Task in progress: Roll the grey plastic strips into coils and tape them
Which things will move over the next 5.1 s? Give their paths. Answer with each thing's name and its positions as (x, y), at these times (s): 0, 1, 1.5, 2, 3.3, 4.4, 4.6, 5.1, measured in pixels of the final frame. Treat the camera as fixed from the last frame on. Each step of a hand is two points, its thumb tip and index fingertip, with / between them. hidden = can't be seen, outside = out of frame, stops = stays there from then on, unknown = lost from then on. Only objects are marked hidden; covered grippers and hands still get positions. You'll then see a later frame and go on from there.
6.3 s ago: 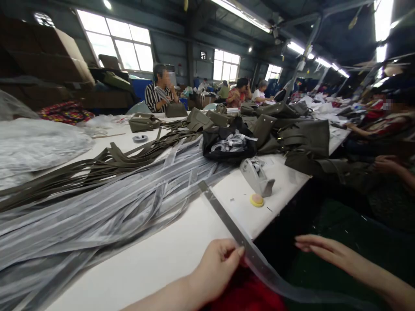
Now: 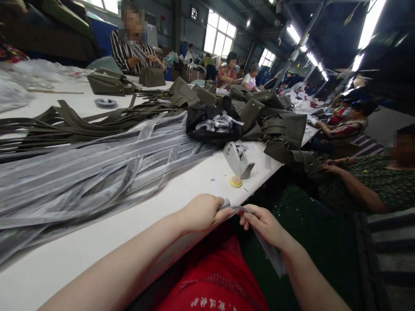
grey plastic-sleeved strip: (232, 209) (226, 199) (218, 224) (223, 203) (201, 187) (216, 189) (219, 188) (209, 196)
left hand: (238, 213)/(222, 219) (227, 192)/(234, 195) (233, 212)/(233, 211) (218, 183)/(220, 189) (201, 177)/(202, 178) (213, 182)/(218, 180) (213, 182)/(218, 180) (212, 179)/(215, 182)
right hand: (244, 213)/(239, 218) (235, 203)/(221, 206) (221, 225)/(216, 218) unknown

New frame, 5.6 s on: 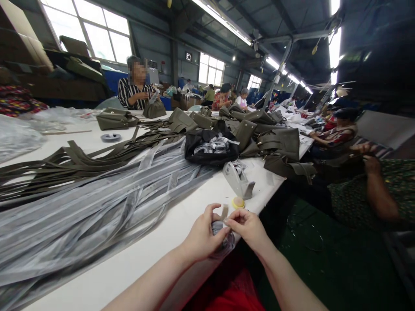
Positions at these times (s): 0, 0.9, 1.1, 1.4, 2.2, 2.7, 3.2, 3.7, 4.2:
grey plastic-sleeved strip: (222, 235) (216, 247) (213, 242) (211, 234) (218, 219) (214, 209) (211, 210) (217, 213) (222, 218)
small white paper band: hidden (224, 232) (223, 231) (217, 219) (222, 223) (220, 216) (216, 216) (218, 215) (223, 215)
small piece of clear tape: hidden hidden hidden hidden (251, 194) (226, 223) (225, 224) (220, 221) hidden
left hand: (228, 230)/(225, 209) (227, 241)/(229, 236) (223, 226)/(226, 228) (220, 213)/(222, 217) (222, 212)/(221, 212) (218, 208)/(215, 203) (216, 211)/(215, 204) (220, 209)/(219, 207) (223, 216)/(228, 208)
right hand: (225, 222)/(228, 222) (231, 235)/(223, 235) (229, 238)/(219, 228) (233, 237)/(222, 227) (253, 192)/(253, 198) (227, 220)/(223, 228) (228, 220)/(226, 229) (220, 219)/(222, 231) (216, 217)/(219, 228)

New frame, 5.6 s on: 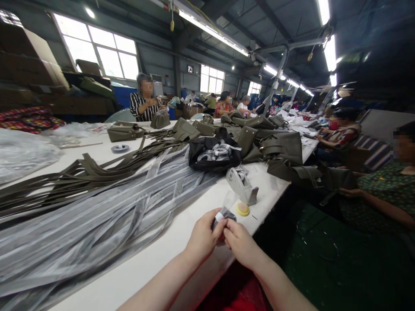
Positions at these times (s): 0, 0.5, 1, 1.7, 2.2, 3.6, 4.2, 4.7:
grey plastic-sleeved strip: (224, 219) (213, 218) (214, 228) (216, 233) (218, 147) hidden hidden hidden
grey plastic-sleeved strip: hidden hidden hidden hidden hidden (229, 232) (232, 243) (252, 248)
small white paper band: (219, 217) (210, 208) (208, 215) (211, 221) hidden hidden hidden hidden
left hand: (225, 220)/(226, 212) (211, 202)/(214, 216) (213, 226)/(218, 222) (210, 205)/(215, 215) (189, 191)/(194, 196) (228, 244)/(227, 253) (205, 202)/(211, 206) (225, 214)/(233, 228)
right hand: (221, 229)/(219, 235) (231, 219)/(228, 206) (218, 231)/(218, 211) (223, 229)/(217, 223) (226, 162)/(228, 158) (228, 217)/(223, 220) (274, 285)/(276, 307) (319, 262)/(337, 277)

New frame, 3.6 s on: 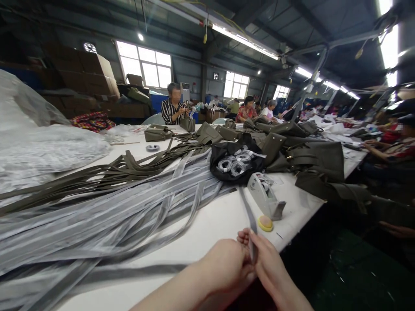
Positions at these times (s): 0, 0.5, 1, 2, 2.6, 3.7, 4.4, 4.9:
grey plastic-sleeved strip: (252, 246) (256, 259) (276, 270) (254, 273) (255, 276) (247, 250) (268, 276) (267, 262)
left hand: (251, 259)/(249, 269) (228, 208)/(233, 214) (250, 226)/(258, 243) (254, 232)/(263, 250) (264, 255)/(256, 271) (239, 221)/(245, 210) (270, 251)/(277, 292) (270, 267)/(255, 277)
right hand: (252, 230)/(245, 231) outside outside (260, 271)/(259, 296) (257, 271)/(259, 293) (254, 298)/(246, 305) (268, 297)/(255, 280) (339, 279)/(325, 294)

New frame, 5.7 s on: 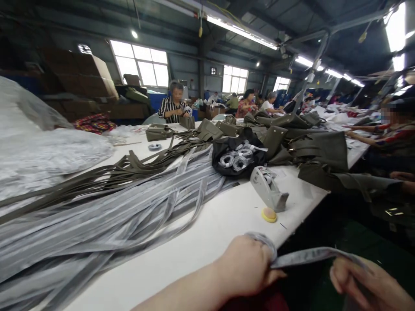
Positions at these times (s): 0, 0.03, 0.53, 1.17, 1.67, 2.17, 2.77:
grey plastic-sleeved strip: (272, 253) (271, 255) (243, 226) (237, 221) (267, 241) (248, 211) (289, 274)
left hand: (281, 274)/(266, 266) (287, 281)/(269, 278) (237, 200)/(251, 219) (228, 197)/(244, 211) (268, 257)/(246, 257) unknown
right hand: (333, 254)/(324, 269) (333, 254)/(324, 269) (263, 297)/(259, 285) (246, 277)/(239, 270) (327, 265)/(316, 263) (258, 302)/(252, 300) (309, 272)/(301, 281)

